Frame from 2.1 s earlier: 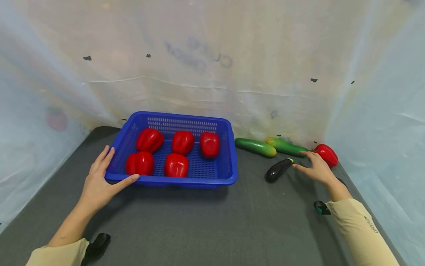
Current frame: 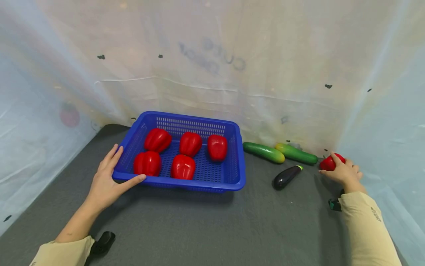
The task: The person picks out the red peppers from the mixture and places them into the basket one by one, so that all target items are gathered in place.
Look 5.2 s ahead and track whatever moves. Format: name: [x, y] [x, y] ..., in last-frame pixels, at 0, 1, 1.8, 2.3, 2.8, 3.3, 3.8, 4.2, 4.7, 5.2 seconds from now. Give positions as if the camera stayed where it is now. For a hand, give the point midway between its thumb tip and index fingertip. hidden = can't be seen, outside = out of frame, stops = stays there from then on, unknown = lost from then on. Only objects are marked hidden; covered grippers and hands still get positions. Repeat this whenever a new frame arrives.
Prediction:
red bell pepper: [332, 163] [334, 167] [336, 163] [330, 159] [320, 155] [311, 152] [301, 151] [291, 149] [280, 148] [269, 149]
right hand: [327, 162] [330, 166] [332, 162] [327, 157] [318, 153] [309, 150] [299, 149] [291, 149] [279, 148] [268, 149]

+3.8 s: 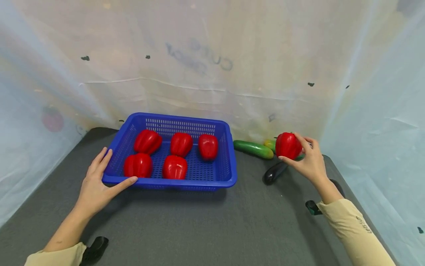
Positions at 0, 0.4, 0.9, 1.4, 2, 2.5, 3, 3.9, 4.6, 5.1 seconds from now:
red bell pepper: [288, 146] [280, 145] [269, 144] [259, 145] [244, 146] [233, 146] [221, 152] [213, 163] [211, 166] [210, 167]
right hand: [287, 145] [279, 145] [268, 145] [258, 146] [244, 146] [230, 144] [216, 148] [207, 160] [203, 163] [205, 167]

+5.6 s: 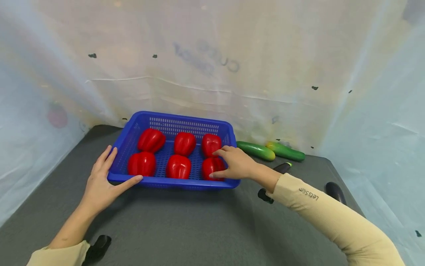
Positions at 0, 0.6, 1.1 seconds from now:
right hand: [209, 165] [216, 169] [226, 171]

